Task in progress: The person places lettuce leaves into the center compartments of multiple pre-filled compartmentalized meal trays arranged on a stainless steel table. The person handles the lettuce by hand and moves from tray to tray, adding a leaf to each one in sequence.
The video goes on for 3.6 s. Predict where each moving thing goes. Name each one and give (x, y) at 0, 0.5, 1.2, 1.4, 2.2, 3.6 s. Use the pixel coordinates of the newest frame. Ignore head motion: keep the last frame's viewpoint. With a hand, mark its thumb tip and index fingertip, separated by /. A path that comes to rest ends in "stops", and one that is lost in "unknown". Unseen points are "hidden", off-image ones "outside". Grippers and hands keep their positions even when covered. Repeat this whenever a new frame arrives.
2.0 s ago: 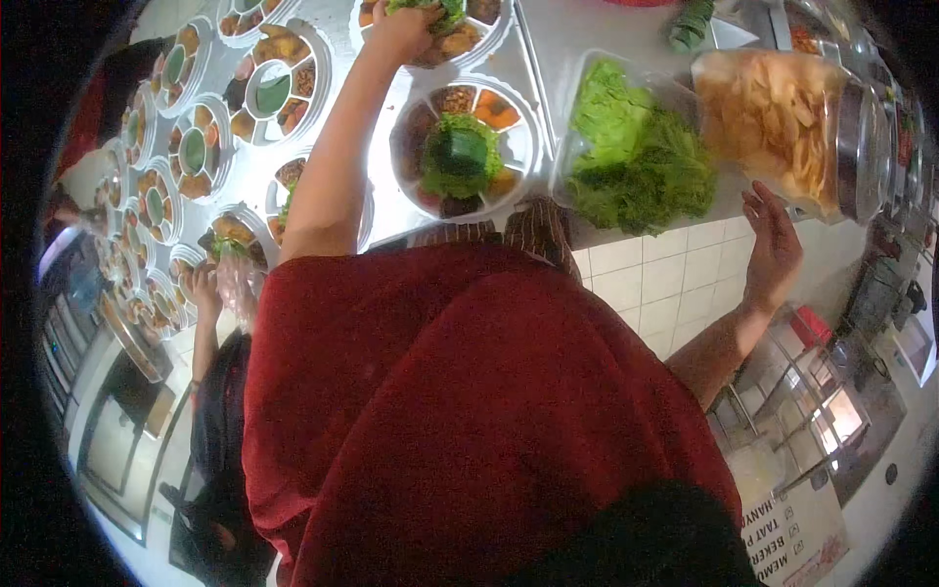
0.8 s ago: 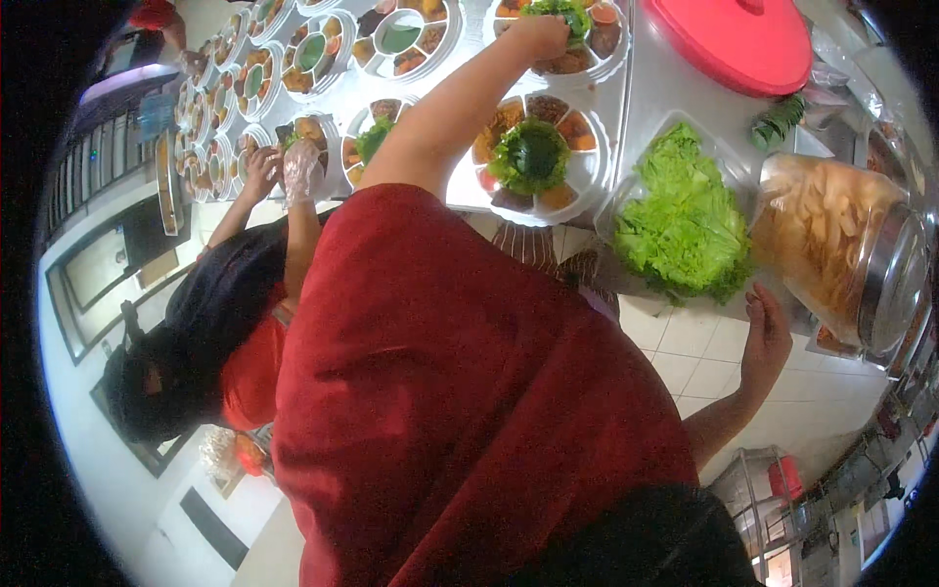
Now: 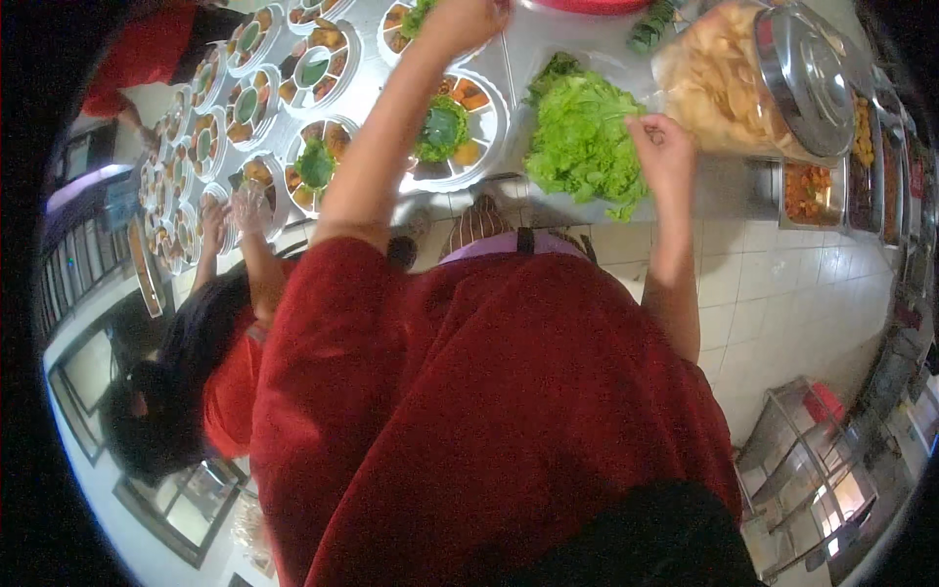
large green lettuce leaf: (602, 117) (626, 127) (609, 89) (627, 88) (813, 289) (613, 239)
left hand: (517, 15)/outside (605, 120)/(630, 104) (615, 89)/(597, 99) (626, 79)/(615, 107) (740, 194)/(743, 169) (588, 232)/(612, 230)
right hand: (629, 119)/(635, 126) (649, 131)/(642, 126) (655, 107)/(664, 84) (642, 111)/(654, 85) (752, 227)/(755, 213) (657, 218)/(653, 197)

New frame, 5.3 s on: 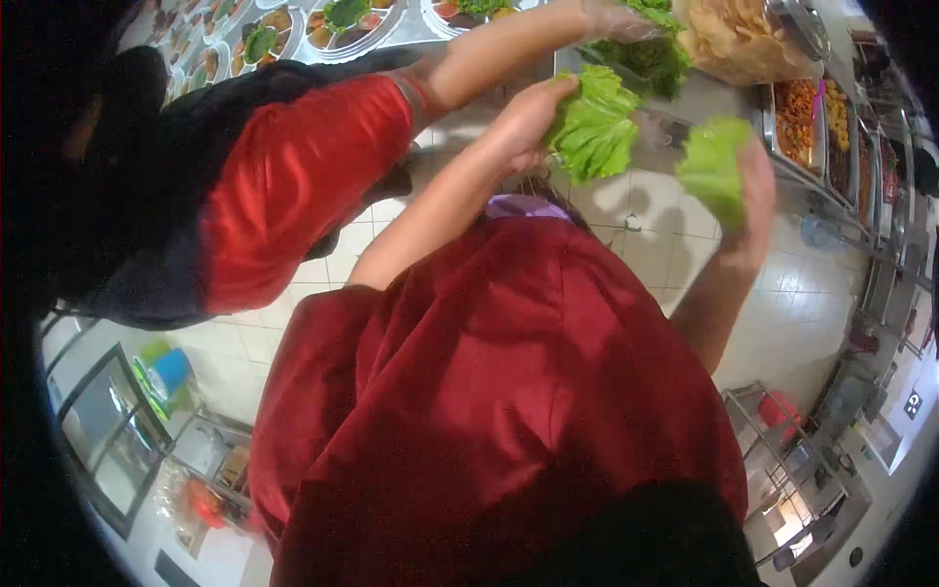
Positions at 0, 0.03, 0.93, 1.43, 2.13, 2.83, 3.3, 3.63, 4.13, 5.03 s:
large green lettuce leaf: (594, 123) (595, 124) (480, 104) (341, 108) (309, 75) outside outside outside outside outside
small green lettuce leaf: (714, 169) (699, 150) hidden hidden hidden hidden hidden hidden hidden hidden
left hand: (576, 78)/(594, 95) (578, 76)/(598, 94) (467, 99)/(460, 84) (303, 94)/(310, 100) (285, 38)/(294, 51) outside outside outside outside outside
right hand: (725, 143)/(707, 135) (715, 121)/(695, 112) (562, 48)/(561, 41) outside outside outside outside outside outside outside

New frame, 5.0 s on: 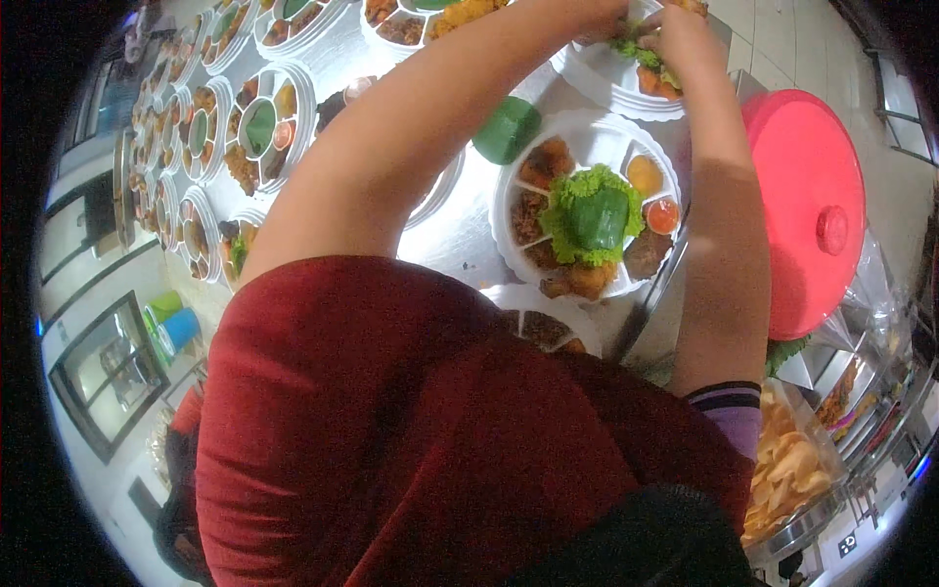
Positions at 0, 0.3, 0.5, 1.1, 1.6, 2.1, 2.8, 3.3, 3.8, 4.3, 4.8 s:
large green lettuce leaf: (637, 44) (636, 31) (634, 30) (650, 34) (650, 36) (626, 30) (641, 28) (648, 27) (650, 28) (650, 38) (642, 26)
left hand: (616, 18)/outside outside outside outside outside outside (617, 45)/(619, 35) (649, 68)/(638, 44) (671, 71)/(665, 22) (677, 70)/(680, 25) (586, 51)/(593, 32)
right hand: (650, 18)/outside (716, 4)/outside (711, 15)/outside (689, 24)/(698, 6) (664, 15)/(647, 21) (658, 20)/outside (651, 12)/outside outside outside (657, 18)/(649, 5) (716, 21)/(707, 4)

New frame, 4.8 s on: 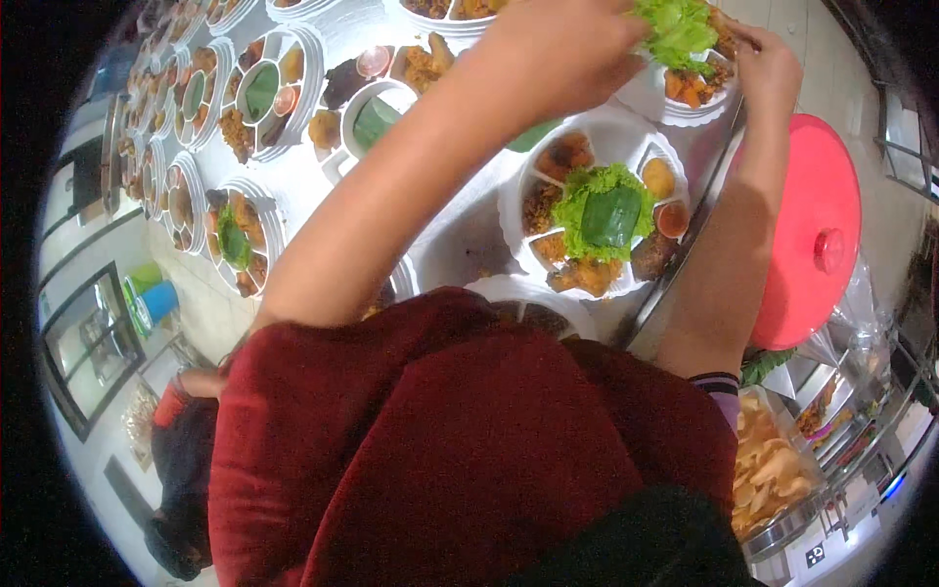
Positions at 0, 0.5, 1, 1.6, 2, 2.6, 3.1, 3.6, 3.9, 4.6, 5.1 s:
round dark green banana leaf liner: (531, 136) (512, 118) (685, 21) (669, 23) (670, 19) (667, 26) (665, 23) (672, 27) (683, 34) stops
left hand: (626, 50)/(634, 32) (329, 192)/(338, 161) (330, 224)/(340, 199) (410, 208)/(424, 183) (408, 219)/(419, 196) (445, 195)/(461, 170) (439, 202)/(455, 176) (329, 260)/(339, 237) (271, 338)/(279, 318) (306, 445)/(306, 424) (377, 472)/(376, 436)
right hand: (742, 38)/(735, 21) (537, 88)/(534, 63) (704, 31)/(716, 33) (675, 33)/(670, 14) (682, 47)/(666, 30) (680, 42)/(662, 26) (671, 34)/(659, 26) (683, 34)/(673, 28) (727, 43)/(709, 21) (629, 585)/(637, 579) (667, 456)/(686, 450)

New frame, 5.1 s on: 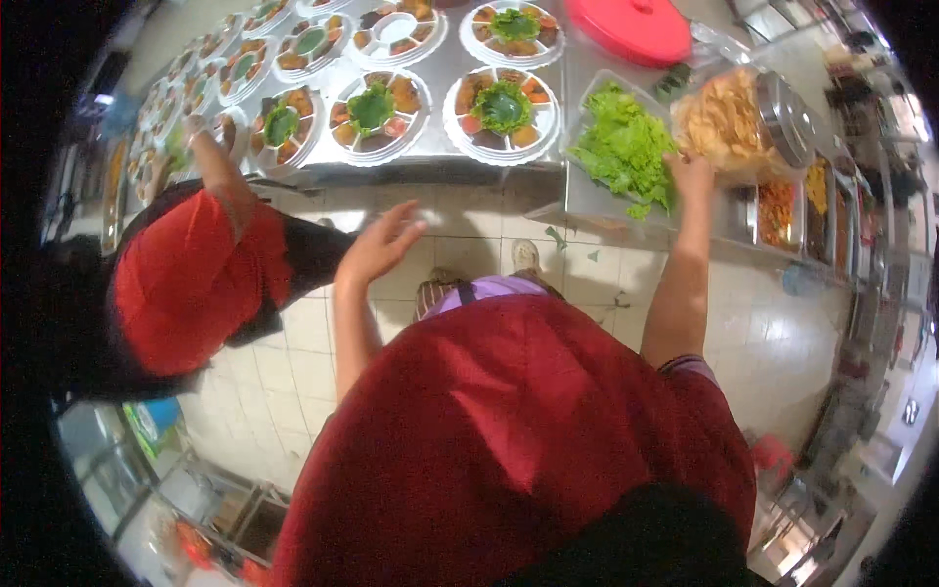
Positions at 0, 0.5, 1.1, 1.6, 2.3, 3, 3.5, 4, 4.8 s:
small torn lettuce piece: hidden (666, 126) (639, 146) (549, 185) (569, 208) (568, 194) hidden hidden hidden
broad green lettuce leaf: hidden hidden hidden hidden (641, 148) (668, 128) (669, 134) (740, 115) (599, 197)
left hand: (422, 227)/(415, 203) (576, 212)/(557, 187) (635, 145)/(625, 143) (535, 183)/(533, 178) (563, 186)/(565, 178) (569, 169)/(568, 166) (663, 128)/(636, 112) (657, 104)/(646, 91) (583, 180)/(594, 182)
right hand: (668, 153)/(682, 151) (677, 123)/(674, 123) (647, 159)/(648, 146) (676, 121)/(675, 120) (648, 131)/(655, 135) (682, 117)/(679, 113) (686, 125)/(680, 113) (753, 144)/(757, 125) (641, 205)/(620, 205)

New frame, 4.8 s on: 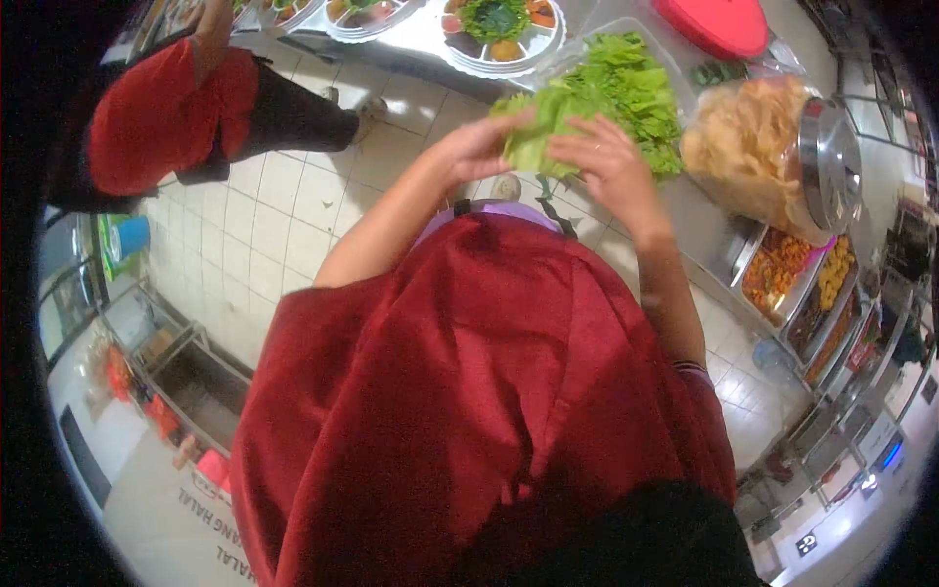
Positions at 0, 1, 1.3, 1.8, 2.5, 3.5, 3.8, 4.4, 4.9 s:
broad green lettuce leaf: (540, 129) (509, 100) (500, 94) (395, 53) outside outside outside outside outside
small green lettuce leaf: hidden (704, 110) (697, 131) (680, 133) (426, 15) outside outside outside hidden
left hand: (526, 104)/(549, 115) (505, 113)/(506, 95) (492, 110)/(491, 94) (391, 69)/(392, 54) outside outside outside outside outside
right hand: (589, 158)/(558, 146) (722, 115)/(713, 98) (722, 130)/(721, 121) (687, 75)/(682, 66) outside outside outside outside outside

